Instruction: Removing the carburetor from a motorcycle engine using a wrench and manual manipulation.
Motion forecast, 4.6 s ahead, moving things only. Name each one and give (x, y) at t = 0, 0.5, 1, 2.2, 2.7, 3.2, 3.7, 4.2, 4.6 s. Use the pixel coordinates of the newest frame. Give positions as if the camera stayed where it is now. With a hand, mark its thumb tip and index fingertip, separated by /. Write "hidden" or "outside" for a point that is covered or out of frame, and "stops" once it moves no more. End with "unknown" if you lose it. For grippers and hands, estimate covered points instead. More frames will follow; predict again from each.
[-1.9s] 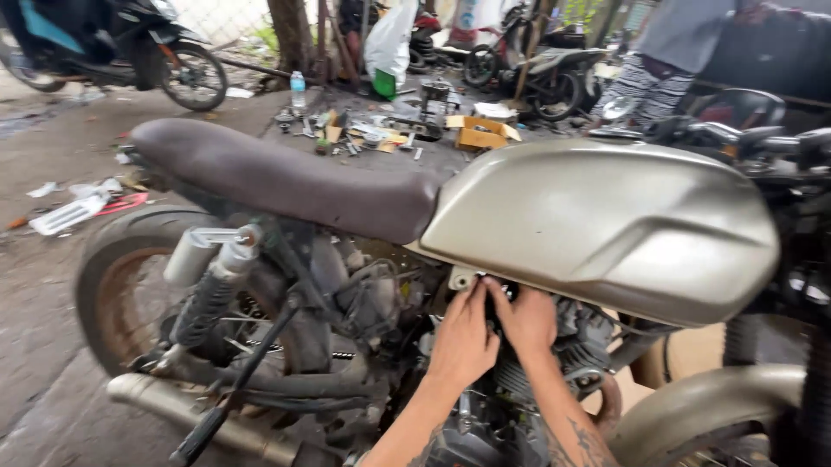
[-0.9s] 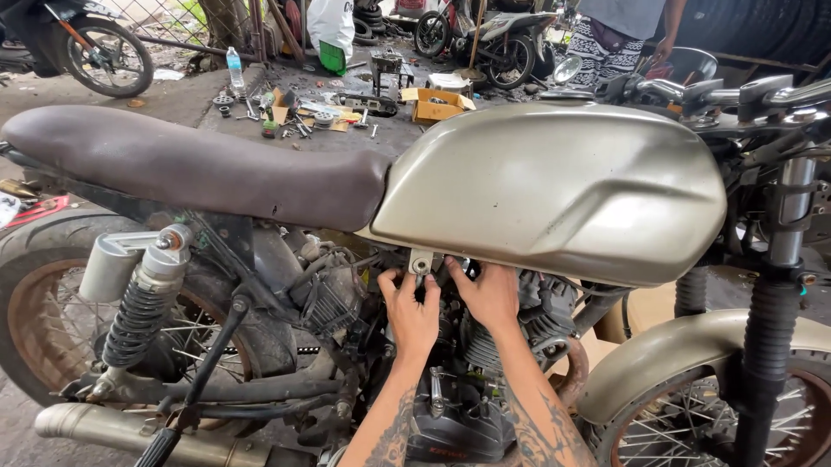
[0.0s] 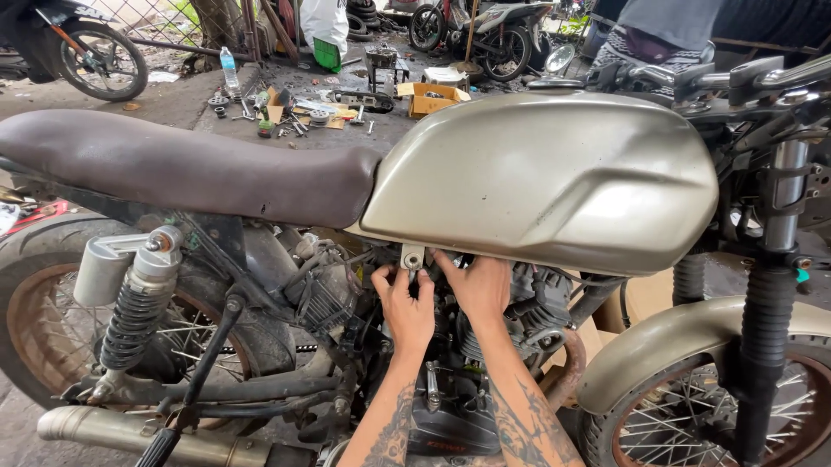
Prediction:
right hand: (438, 263)/(465, 260) (433, 258)/(463, 268) (433, 255)/(459, 264) (468, 247)/(471, 282) (454, 245)/(465, 260) (461, 248)/(467, 284) (466, 258)/(469, 284) (449, 239)/(463, 245) (462, 252)/(470, 283)

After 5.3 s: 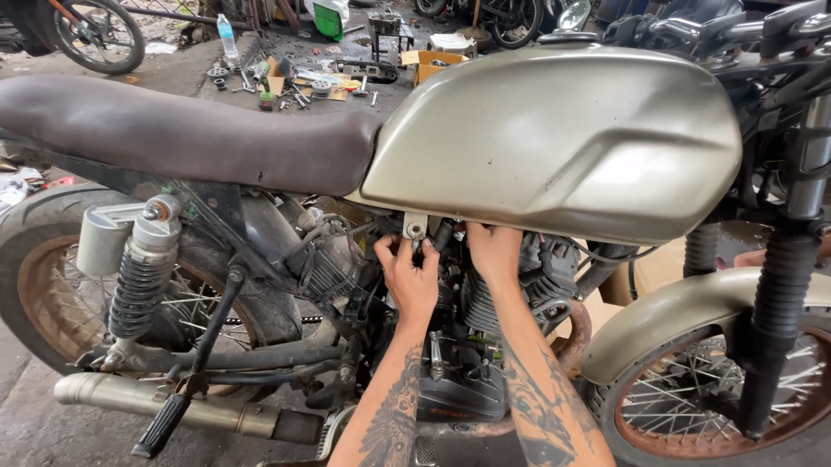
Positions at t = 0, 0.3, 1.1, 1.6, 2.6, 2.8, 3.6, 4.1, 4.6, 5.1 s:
right hand: (468, 200)/(464, 205) (465, 208)/(457, 207) (463, 225)/(465, 226) (466, 219)/(469, 249) (447, 197)/(454, 213) (440, 186)/(448, 199) (459, 211)/(464, 213) (447, 199)/(448, 195) (476, 259)/(471, 249) (486, 343)/(504, 279)

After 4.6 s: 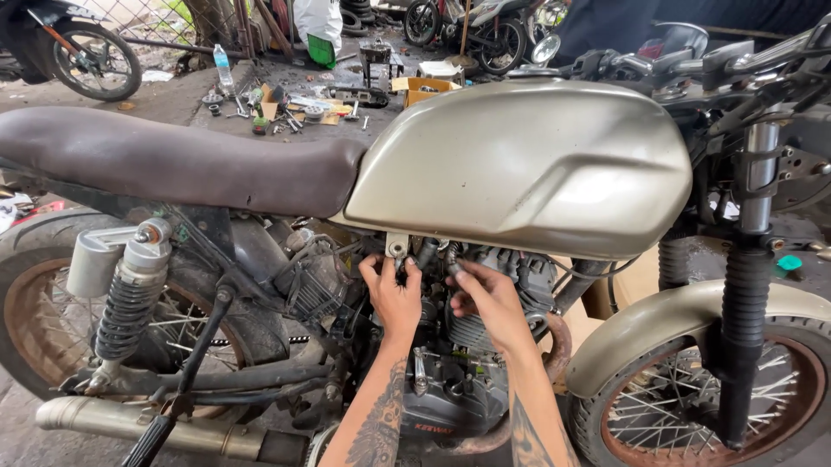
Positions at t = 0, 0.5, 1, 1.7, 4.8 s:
black ribbed fuel hose: (449, 261) (438, 243) stops
left hand: (407, 261)/(400, 258) (409, 260)/(402, 258) (412, 256)/(405, 260) (385, 230)/(387, 239) (456, 203)/(454, 216)
right hand: (457, 271)/(453, 263) (466, 351)/(483, 290) (523, 88)/(523, 75) (514, 64)/(540, 32) unknown

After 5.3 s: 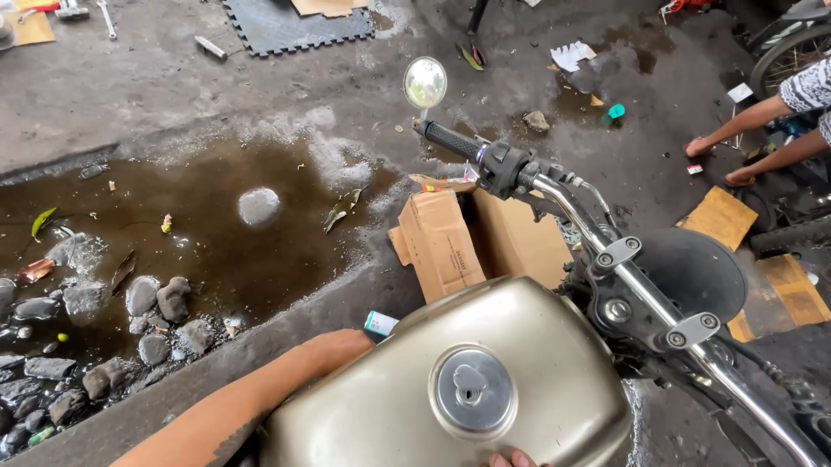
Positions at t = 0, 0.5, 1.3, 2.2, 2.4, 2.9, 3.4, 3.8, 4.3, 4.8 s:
left hand: (365, 370)/(356, 372) (357, 363)/(358, 367) outside outside outside outside outside outside outside outside

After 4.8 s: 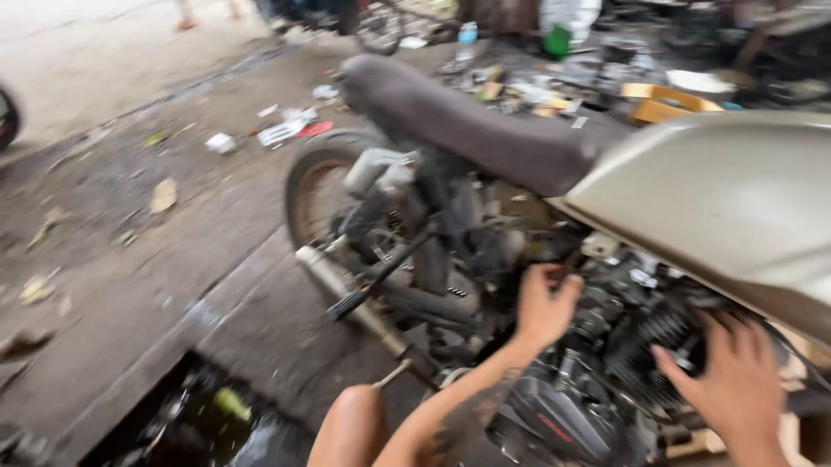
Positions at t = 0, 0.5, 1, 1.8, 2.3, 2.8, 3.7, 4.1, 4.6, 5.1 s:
left hand: (574, 280)/(559, 270) (608, 283)/(583, 262) (604, 263)/(592, 254) (605, 263)/(599, 260) (607, 262)/(601, 258) (605, 259)/(595, 253) (603, 263)/(599, 264) (601, 266)/(600, 269) (605, 263)/(599, 263) (611, 261)/(603, 267)
right hand: (660, 351)/(702, 306) (658, 352)/(699, 316) (661, 349)/(698, 317) (669, 352)/(703, 320) (666, 348)/(703, 319) (667, 348)/(706, 321) (668, 344)/(708, 323) stops

